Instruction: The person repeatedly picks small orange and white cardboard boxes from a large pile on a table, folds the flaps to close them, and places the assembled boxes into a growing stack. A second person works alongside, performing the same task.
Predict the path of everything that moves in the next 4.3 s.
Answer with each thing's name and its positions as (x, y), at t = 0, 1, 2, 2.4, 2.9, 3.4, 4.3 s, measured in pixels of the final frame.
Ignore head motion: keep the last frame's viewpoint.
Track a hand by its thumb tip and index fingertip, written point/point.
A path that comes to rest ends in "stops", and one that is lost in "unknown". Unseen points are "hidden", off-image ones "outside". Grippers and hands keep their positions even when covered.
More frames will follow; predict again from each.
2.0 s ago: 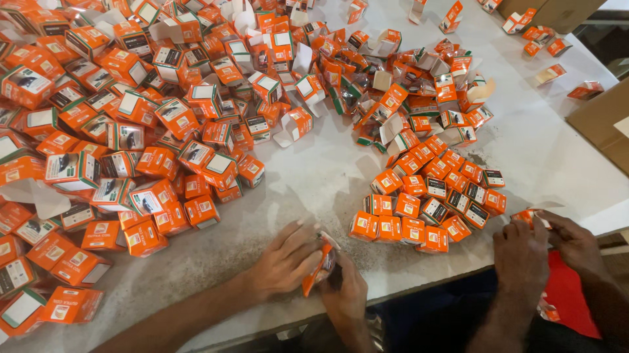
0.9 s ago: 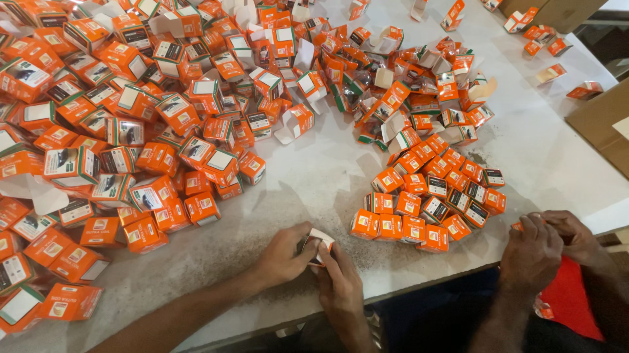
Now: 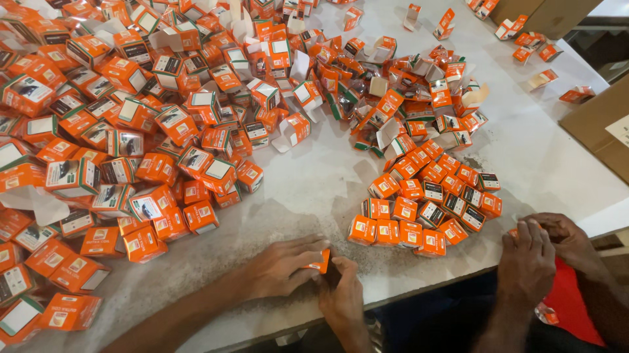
small orange and white box: (320, 262) (157, 123) hidden hidden hidden hidden hidden
small orange and white box: (294, 129) (294, 129) (331, 256) (319, 259) (322, 269) (325, 263) (316, 257)
orange and clear plastic packet: hidden hidden hidden (327, 168) (317, 290) (318, 267) hidden
left hand: (312, 272)/(321, 256) (269, 160)/(271, 134) (370, 151)/(380, 124) (324, 181)/(331, 165) (300, 296)/(299, 292) (305, 279)/(315, 262) (309, 266)/(311, 251)
right hand: (317, 274)/(337, 261) (306, 277)/(340, 245) (324, 272)/(339, 242) (313, 274)/(328, 246) (315, 281)/(321, 261) (318, 281)/(325, 253) (310, 277)/(320, 252)

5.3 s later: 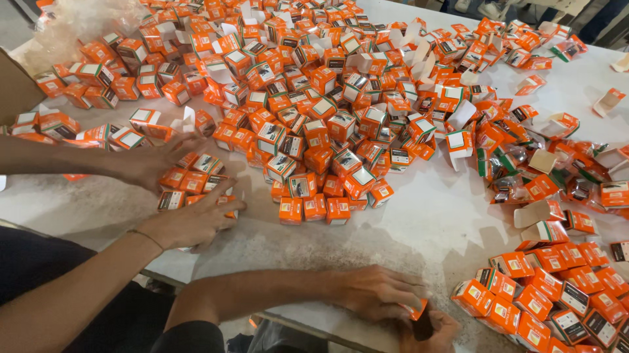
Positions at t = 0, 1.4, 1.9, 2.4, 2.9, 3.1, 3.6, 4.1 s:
small orange and white box: hidden hidden (420, 303) (429, 299) (428, 313) (432, 307) (429, 302) (422, 298)
orange and clear plastic packet: hidden hidden hidden hidden (417, 292) (423, 310) (426, 305) (418, 300)
left hand: (404, 318)/(420, 307) (423, 137)/(449, 117) (431, 313)/(452, 294) (498, 210)/(519, 191) (404, 282)/(423, 273) (402, 313)/(415, 303) (417, 301)/(425, 291) (418, 291)/(426, 283)
right hand: (402, 310)/(433, 314) (395, 312)/(441, 299) (409, 312)/(460, 304) (414, 308)/(448, 293) (406, 312)/(431, 299) (410, 313)/(435, 304) stops

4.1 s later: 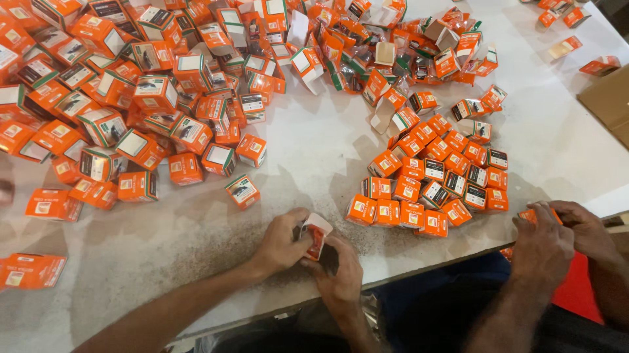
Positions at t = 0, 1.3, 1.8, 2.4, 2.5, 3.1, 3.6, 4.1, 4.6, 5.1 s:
small orange and white box: (307, 65) (307, 65) (307, 65) (307, 65) (307, 65) (312, 164) (316, 244) (313, 245) (322, 243) (316, 239)
orange and clear plastic packet: hidden hidden hidden hidden hidden hidden (351, 65) (302, 189) (313, 253) (312, 243)
left hand: (310, 234)/(315, 222) (304, 263)/(307, 249) (273, 191)/(278, 170) (291, 115)/(286, 90) (318, 85)/(297, 47) (326, 260)/(337, 253) (355, 91)/(362, 60) (302, 209)/(293, 193) (303, 264)/(315, 239) (305, 241)/(307, 231)
right hand: (304, 260)/(328, 236) (304, 259)/(335, 245) (303, 257)/(340, 228) (302, 258)/(333, 228) (304, 258)/(334, 228) (322, 262)/(335, 227) (313, 252)/(333, 221) (304, 261)/(322, 231) (304, 262)/(316, 238) (303, 260)/(330, 234)

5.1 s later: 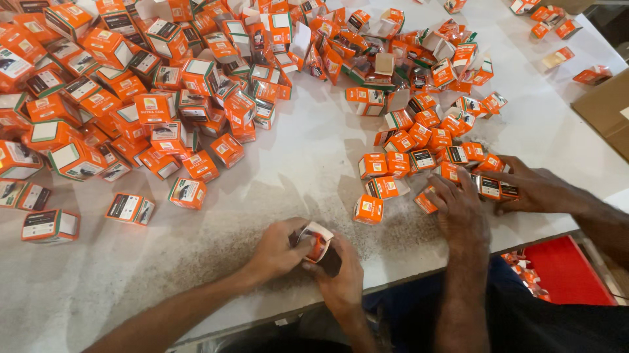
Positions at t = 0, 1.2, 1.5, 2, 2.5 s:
small orange and white box: (318, 244) (320, 250) (318, 252) (154, 99) hidden
left hand: (308, 244)/(311, 234) (308, 259)/(318, 248) (292, 267)/(311, 259) (262, 224)/(269, 194) (293, 188)/(289, 163)
right hand: (307, 264)/(333, 237) (308, 260)/(335, 247) (310, 263)/(333, 247) (329, 234)/(374, 207) (362, 200)/(394, 184)

